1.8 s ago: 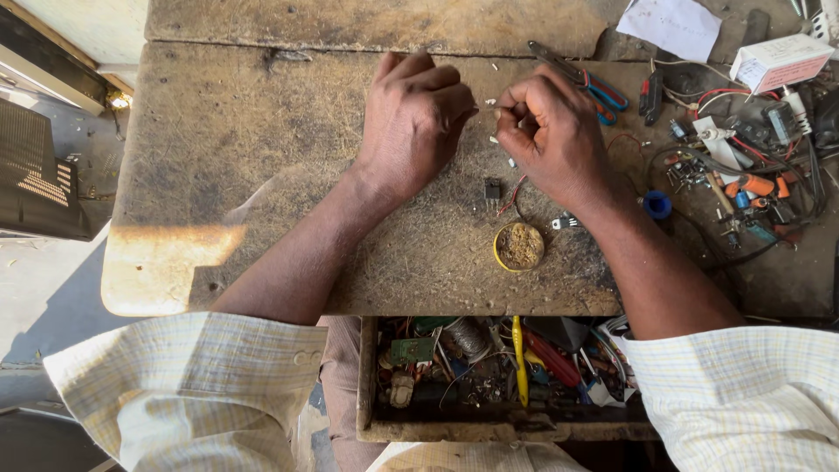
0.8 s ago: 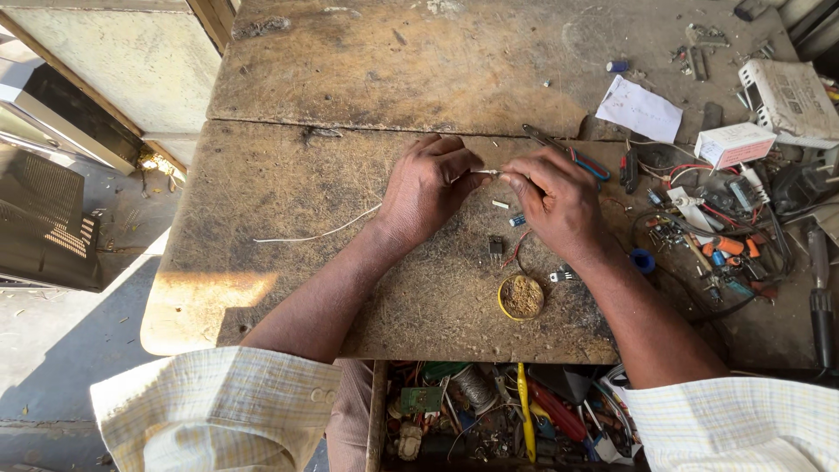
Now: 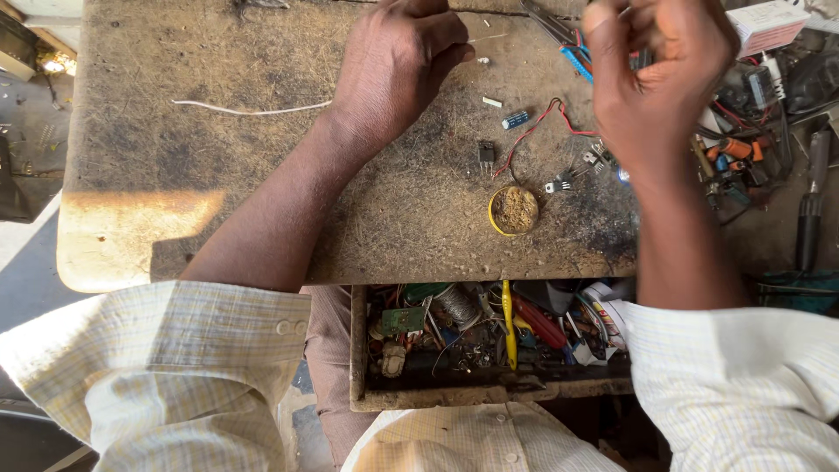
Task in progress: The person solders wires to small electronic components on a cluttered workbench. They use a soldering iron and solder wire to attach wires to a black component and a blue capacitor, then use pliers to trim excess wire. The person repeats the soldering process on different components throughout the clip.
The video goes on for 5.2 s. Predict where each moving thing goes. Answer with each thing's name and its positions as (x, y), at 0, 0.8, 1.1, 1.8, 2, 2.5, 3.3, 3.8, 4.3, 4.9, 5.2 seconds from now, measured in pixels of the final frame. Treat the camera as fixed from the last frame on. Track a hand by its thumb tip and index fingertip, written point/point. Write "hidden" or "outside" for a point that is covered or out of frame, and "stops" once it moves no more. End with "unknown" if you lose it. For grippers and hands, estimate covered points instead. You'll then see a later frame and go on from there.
thin white wire: (308, 108) (321, 130) (319, 135) (323, 138) (324, 139) (325, 138) (311, 134) (301, 133) stops
round yellow flux tin: (514, 210) (574, 114) (534, 57) (521, 64) (518, 68) (519, 71) (543, 114) stops
black-handled soldering iron: (811, 203) (811, 203) (811, 203) (811, 203) (811, 203) (811, 203) (811, 203) (811, 203) outside (727, 256) (642, 213)
left hand: (470, 53)/(450, 51) (497, 70)/(490, 72) (488, 81)/(481, 78) (488, 86)/(482, 79) (489, 87)/(486, 77) (492, 85)/(489, 82) (485, 67)/(472, 75) (470, 75)/(469, 86) (491, 93)/(478, 94) (489, 145)/(486, 142) (487, 154)/(483, 148)
right hand: outside/(594, 7) (549, 145)/(594, 85) (517, 91)/(558, 23) (510, 105)/(539, 37) (506, 108)/(536, 39) (505, 113)/(543, 50) (605, 136)/(655, 99) (817, 259)/outside outside (802, 313)/(818, 297) (729, 274)/(741, 257)

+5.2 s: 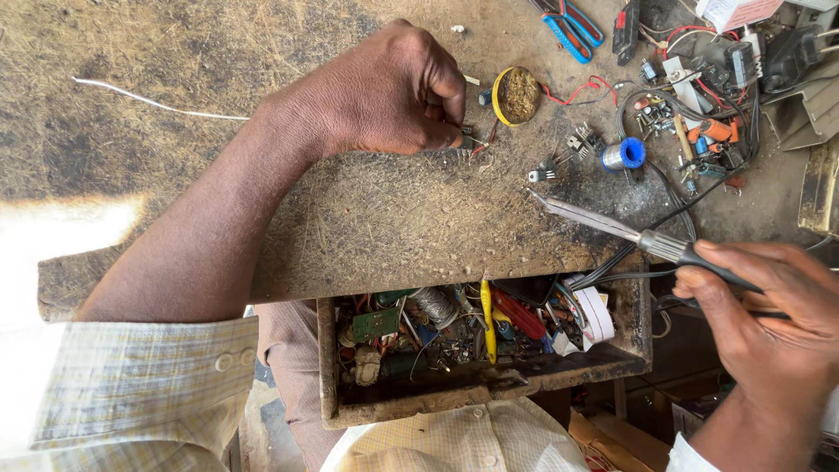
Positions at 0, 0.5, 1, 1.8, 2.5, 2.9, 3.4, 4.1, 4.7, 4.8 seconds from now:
thin white wire: (227, 117) (227, 116) (237, 115) (266, 115) stops
black-handled soldering iron: (663, 246) (649, 242) (675, 226) (641, 221) (629, 215) (628, 216) (637, 211) (624, 216) (617, 219) (617, 219)
left hand: (452, 140)/(448, 134) (454, 143)/(448, 135) (457, 139)/(455, 138) (479, 119)/(480, 121) stops
right hand: (695, 263)/(708, 247) (679, 258)/(693, 242) (699, 246)/(713, 231) (634, 250)/(662, 241) (622, 246)/(651, 237) (621, 248)/(649, 236) (628, 243)/(654, 235) (620, 248)/(646, 240) (614, 250)/(638, 242) (615, 248)/(638, 242)

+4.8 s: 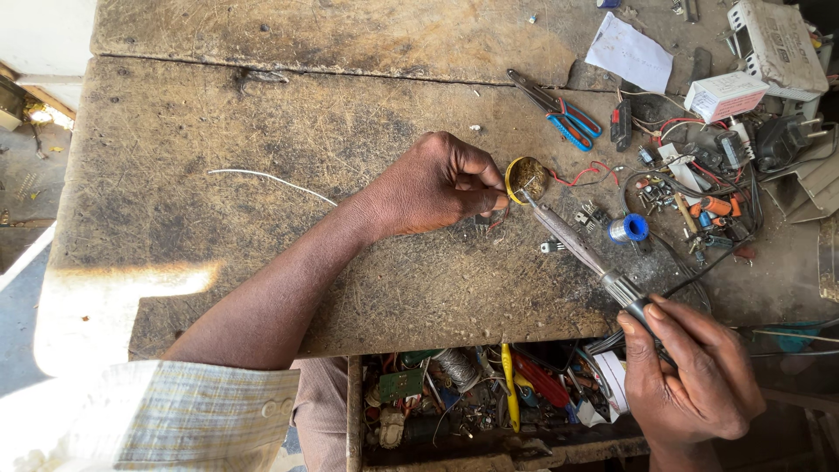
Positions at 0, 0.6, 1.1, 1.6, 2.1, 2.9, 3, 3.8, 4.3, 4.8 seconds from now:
right hand: (632, 315)/(653, 310) (635, 314)/(658, 302) (640, 309)/(665, 304) (643, 319)/(673, 310) (625, 315)/(647, 310) (625, 317)/(647, 309) (625, 316)/(647, 309) (639, 312)/(660, 305) (643, 321)/(664, 310) (626, 316)/(649, 309)

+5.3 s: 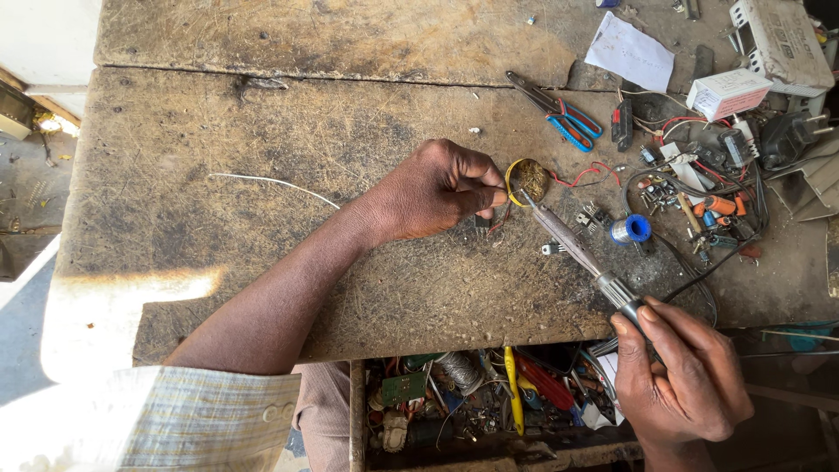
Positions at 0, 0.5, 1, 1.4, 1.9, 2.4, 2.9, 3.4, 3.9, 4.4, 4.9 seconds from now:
thin white wire: (325, 201) (322, 201) (324, 200) (324, 198) (326, 199) (326, 199) (326, 197) (306, 197) (322, 187) (330, 190) (333, 191)
black-handled soldering iron: (615, 290) (624, 282) (686, 285) (630, 294) (621, 294) (627, 291) (700, 290) outside (811, 267) (801, 271) (801, 271)
left hand: (497, 199)/(502, 200) (495, 198)/(499, 200) (500, 198)/(500, 200) (498, 198)/(500, 199) (497, 200)/(502, 200) (499, 201)/(500, 200) (496, 198)/(501, 199) (473, 190)/(479, 194) (489, 191)/(500, 188) (493, 213)/(507, 204) (499, 215)/(508, 205)
right hand: (625, 314)/(647, 309) (630, 307)/(655, 304) (700, 321)/(719, 303) (640, 320)/(667, 313) (632, 321)/(655, 314) (635, 318)/(659, 311) (722, 327)/(742, 320) outside (795, 298)/(821, 296) (599, 259)/(622, 238) (525, 213)/(531, 203)

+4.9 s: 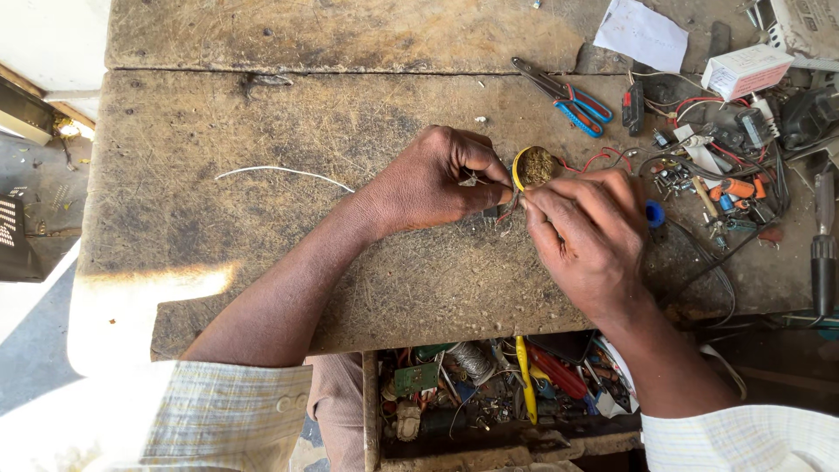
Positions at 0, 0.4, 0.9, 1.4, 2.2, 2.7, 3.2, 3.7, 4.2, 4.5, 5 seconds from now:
thin white wire: (340, 185) (338, 183) (346, 182) (350, 181) (341, 177) (318, 176) (323, 177) (340, 190) (347, 192) stops
round yellow flux tin: (535, 169) (535, 169) (549, 163) (528, 177) (556, 161) stops
black three-legged transistor: (490, 211) (490, 211) (490, 211) (490, 211) (490, 211) (491, 209) (517, 192) (533, 177) stops
left hand: (504, 203)/(513, 192) (499, 189)/(505, 184) (500, 181)/(505, 176) (509, 191)/(510, 183) (498, 167)/(493, 174) (480, 120)/(463, 132) (487, 158)/(482, 164) (493, 164)/(501, 166) (490, 159)/(489, 169) (489, 155)/(490, 165) (487, 162)/(480, 167)
right hand: (531, 199)/(536, 188) (543, 194)/(566, 147) (536, 198)/(562, 130) (517, 207)/(536, 145) (552, 179)/(576, 139) (514, 218)/(489, 208) (519, 201)/(527, 189) (541, 186)/(544, 172) stops

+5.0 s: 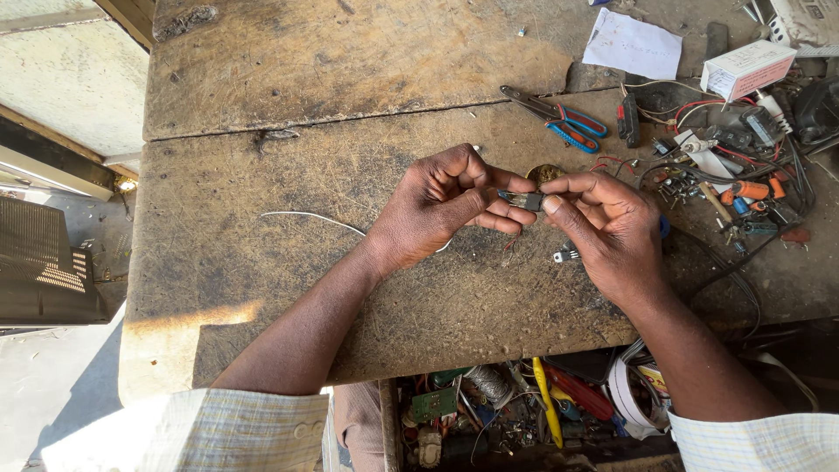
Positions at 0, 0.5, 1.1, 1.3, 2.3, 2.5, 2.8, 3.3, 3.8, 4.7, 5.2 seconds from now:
black-handled soldering iron: outside outside outside outside outside (741, 293) (676, 276) (741, 288) (729, 292) (786, 331) (665, 276)
left hand: (485, 190)/(478, 196) (483, 187)/(476, 193) (466, 181)/(464, 188) (471, 180)/(470, 193) (494, 184)/(484, 192) (492, 183)/(484, 192) (492, 186)/(487, 191) (487, 185)/(482, 197) (480, 184)/(473, 194) (477, 193)/(474, 201) (489, 191)/(483, 196)
right hand: (551, 205)/(548, 191) (553, 201)/(554, 181) outside outside (809, 326)/(838, 315) (747, 320)/(777, 307) (697, 297)/(734, 279) (782, 320)/(808, 313) (772, 313)/(787, 299) outside (687, 297)/(715, 288)

